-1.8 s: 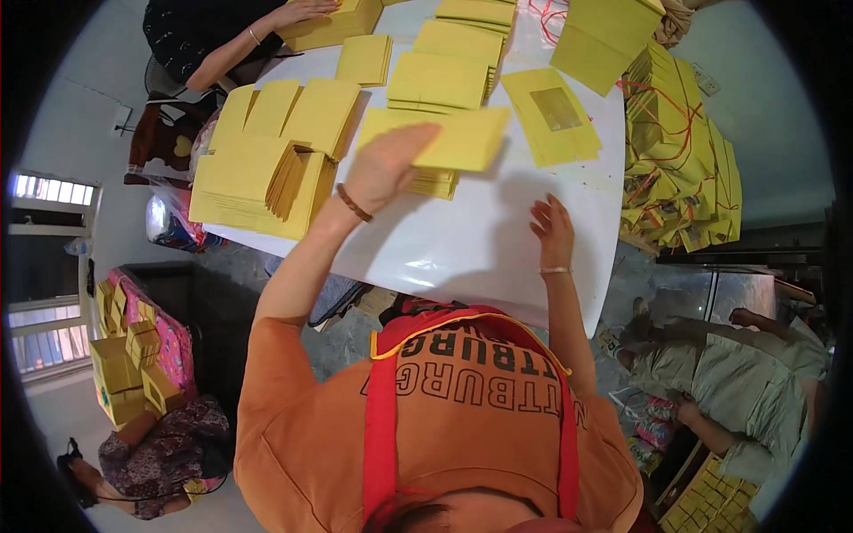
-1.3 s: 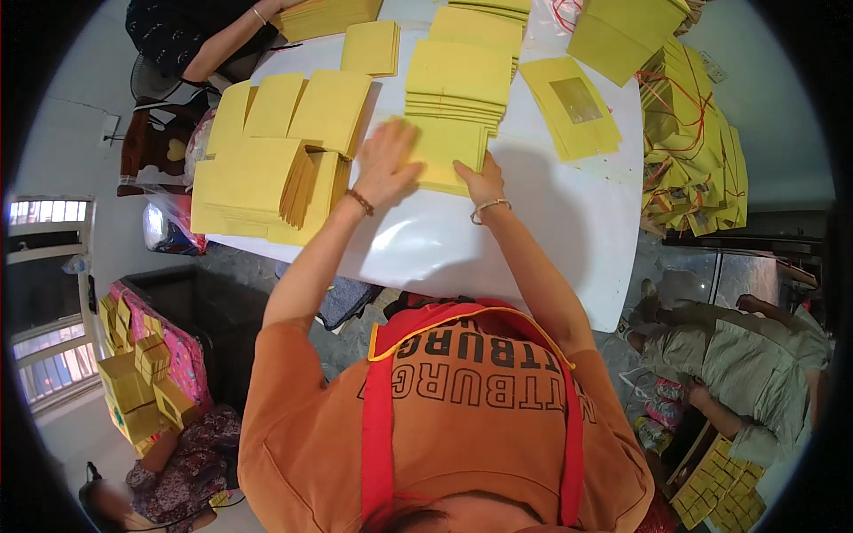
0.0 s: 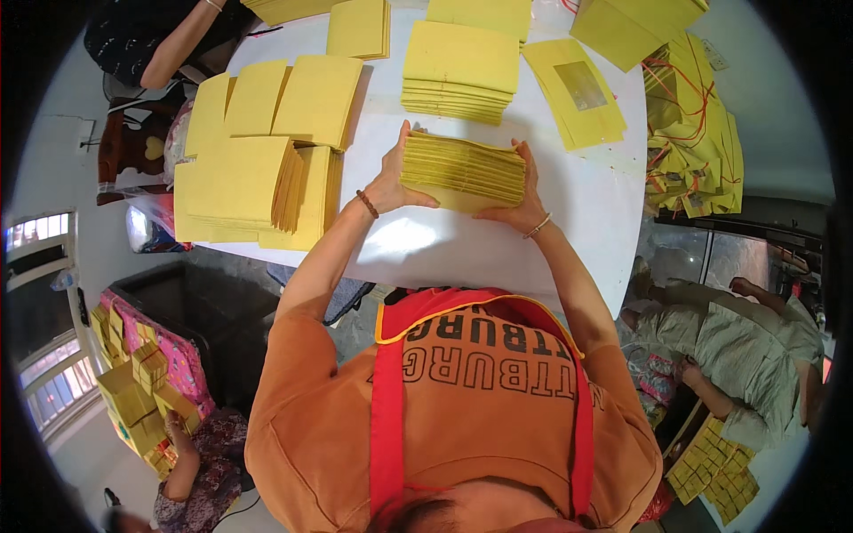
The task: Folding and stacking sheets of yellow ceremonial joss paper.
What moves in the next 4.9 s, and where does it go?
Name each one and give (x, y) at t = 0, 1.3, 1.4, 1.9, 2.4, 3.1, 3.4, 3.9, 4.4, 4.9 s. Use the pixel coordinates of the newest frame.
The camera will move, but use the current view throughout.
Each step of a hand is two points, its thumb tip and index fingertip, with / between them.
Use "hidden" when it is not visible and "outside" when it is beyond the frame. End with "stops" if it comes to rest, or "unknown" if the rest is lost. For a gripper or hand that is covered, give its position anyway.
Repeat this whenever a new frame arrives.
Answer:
stack of folded yellow joss paper: (462, 171) (448, 162) (442, 150) (436, 141) (435, 150) (611, 74) stops
thick stack of yellow sheets with silver foil: (642, 13) (642, 13) (642, 13) (642, 13) (642, 13) (642, 13) (642, 13) outside outside outside
left hand: (437, 204)/(408, 121) (422, 161)/(391, 123) (414, 146)/(386, 115) (410, 122)/(385, 97) (405, 120)/(373, 95) (562, 23)/(557, 22) outside/(551, 11) outside/(576, 7) outside (587, 1)/outside
right hand: (478, 217)/(523, 142) (476, 158)/(480, 152) (478, 140)/(479, 144) (482, 121)/(479, 129) (482, 115)/(468, 127) (664, 88)/(648, 85) (654, 67)/(635, 68) (648, 38)/(626, 29) (663, 44)/(649, 36) (593, 42)/(603, 19)

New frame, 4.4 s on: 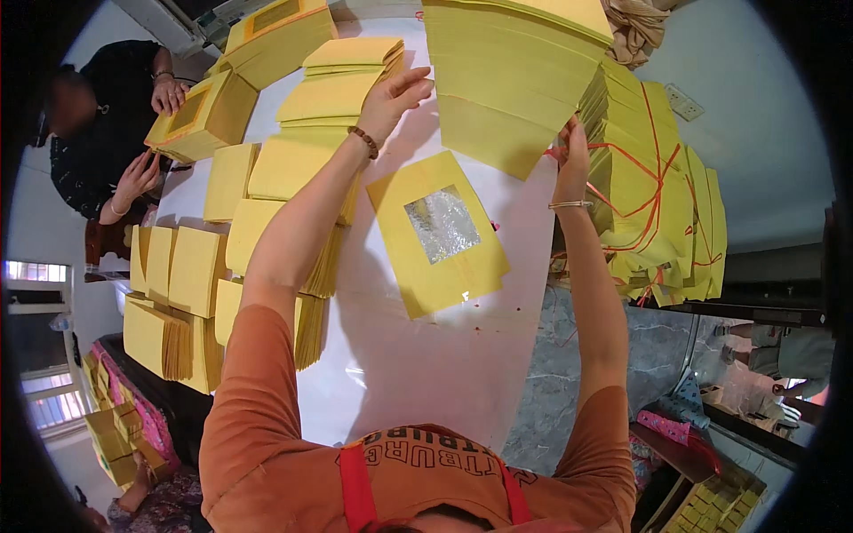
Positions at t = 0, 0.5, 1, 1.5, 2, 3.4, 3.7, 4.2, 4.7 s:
thick stack of yellow sheets with silver foil: (513, 56) (513, 56) (513, 56) (516, 61) (524, 50) (509, 11) (484, 7) outside (330, 289)
left hand: (428, 86)/(425, 67) (439, 99)/(443, 67) (445, 99)/(459, 68) (445, 94)/(478, 72) (453, 85)/(488, 73) outside outside outside (113, 298)/(151, 79)
right hand: (577, 124)/(567, 111) (455, 159)/(466, 119) (463, 151)/(468, 107) (463, 148)/(468, 106) (442, 141)/(469, 96) (520, 74)/(514, 52) (568, 61)/(514, 34) (544, 18)/(488, 1) (631, 220)/(500, 166)

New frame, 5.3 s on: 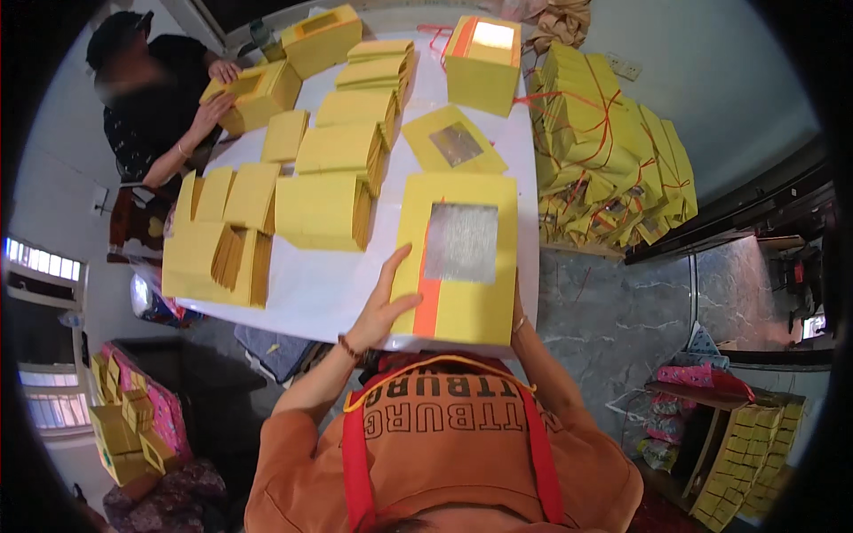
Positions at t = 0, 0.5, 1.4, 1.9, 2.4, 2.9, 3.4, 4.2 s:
thick stack of yellow sheets with silver foil: (456, 257) (454, 242) (469, 247) (468, 247) (482, 237) (480, 237) (481, 247) (481, 247)
right hand: (516, 264)/(485, 258) (516, 258)/(486, 253) (527, 251)/(541, 222) (534, 245)/(528, 220) (531, 261)/(515, 254) (518, 269)/(519, 251) (565, 245)/(548, 219) (507, 282)/(500, 266)

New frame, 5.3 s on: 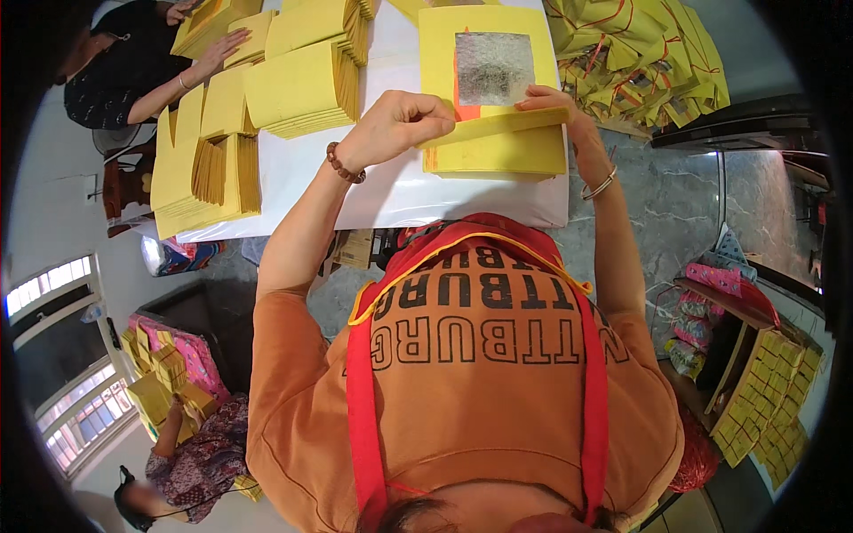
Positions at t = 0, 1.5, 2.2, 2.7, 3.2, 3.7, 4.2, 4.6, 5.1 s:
left hand: (451, 125)/(445, 136) (459, 148)/(461, 136) (447, 179)/(480, 134) (447, 140)/(449, 131) (451, 154)/(451, 146) (450, 141)/(447, 136) (444, 131)/(440, 133) (450, 137)/(448, 88) (439, 137)/(457, 113)
right hand: (567, 118)/(528, 105) (535, 140)/(526, 101) (541, 110)/(530, 91) (546, 108)/(532, 90) (546, 108)/(531, 90) (548, 105)/(530, 93) (541, 132)/(530, 97) (541, 119)/(532, 93) (532, 134)/(525, 118)

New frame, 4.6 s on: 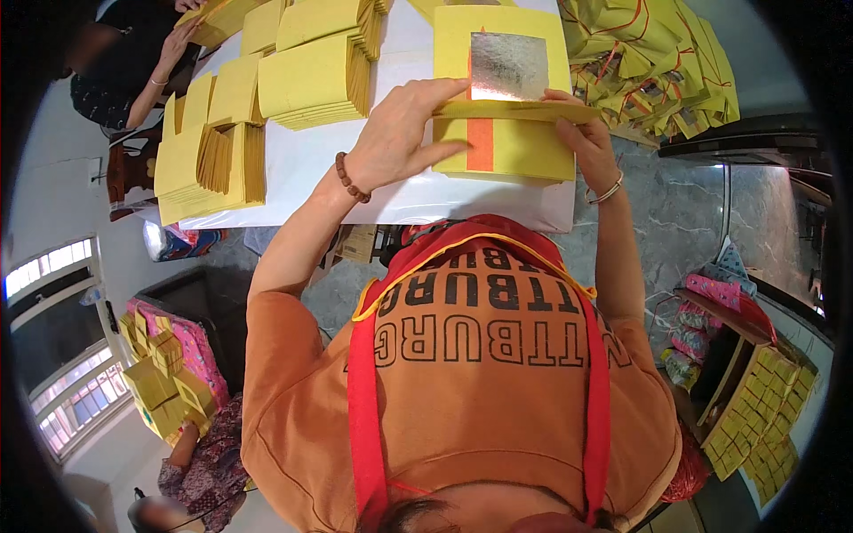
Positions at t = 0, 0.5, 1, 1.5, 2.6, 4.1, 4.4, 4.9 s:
thin bunch of yellow sheets with silver foil: (505, 85) (504, 83) (503, 86) (509, 127) (508, 102) (515, 104) (502, 104) (515, 103)
left hand: (461, 137)/(462, 88) (450, 137)/(469, 114) (453, 127)/(476, 102) (458, 159)/(471, 140) (463, 92)/(451, 83) (528, 116)/(530, 74) (528, 132)/(531, 81) (519, 128)/(517, 105)
right hand: (553, 125)/(545, 98) (543, 139)/(537, 122) (549, 134)/(540, 110) (554, 175)/(546, 155) (556, 123)/(557, 107) (521, 133)/(520, 91) (524, 128)/(521, 86) (547, 137)/(536, 79)

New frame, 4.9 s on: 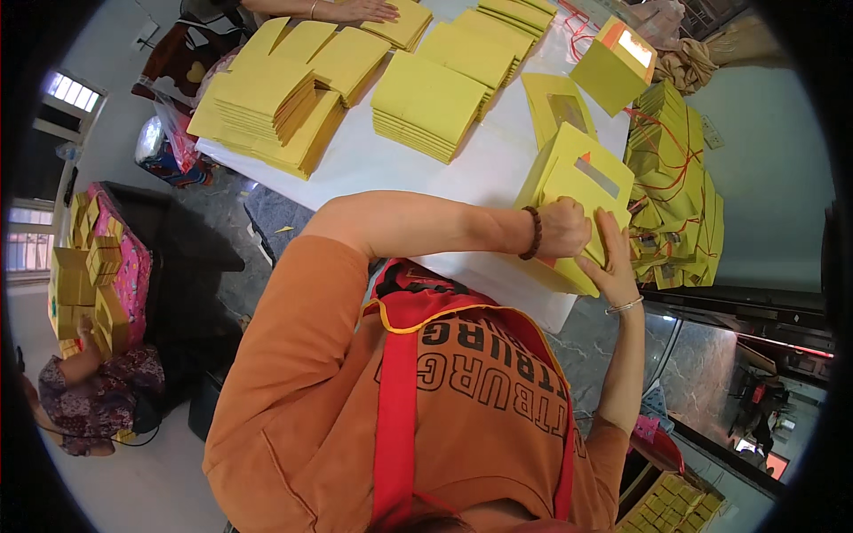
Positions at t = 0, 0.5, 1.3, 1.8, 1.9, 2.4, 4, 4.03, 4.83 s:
thin bunch of yellow sheets with silver foil: (578, 221) (473, 97) (434, 104) (436, 100) (436, 100) (437, 97) (444, 94) stops
left hand: (570, 240)/(580, 223) (465, 106)/(493, 90) (416, 120)/(431, 107) (417, 124)/(429, 110) stops
right hand: (589, 256)/(603, 212) (546, 187)/(559, 139) (449, 167)/(461, 147) (448, 176)/(456, 160) (444, 174)/(453, 158) (438, 168)/(449, 150) (391, 168)/(438, 151) (391, 168)/(437, 151) (384, 165)/(441, 143)

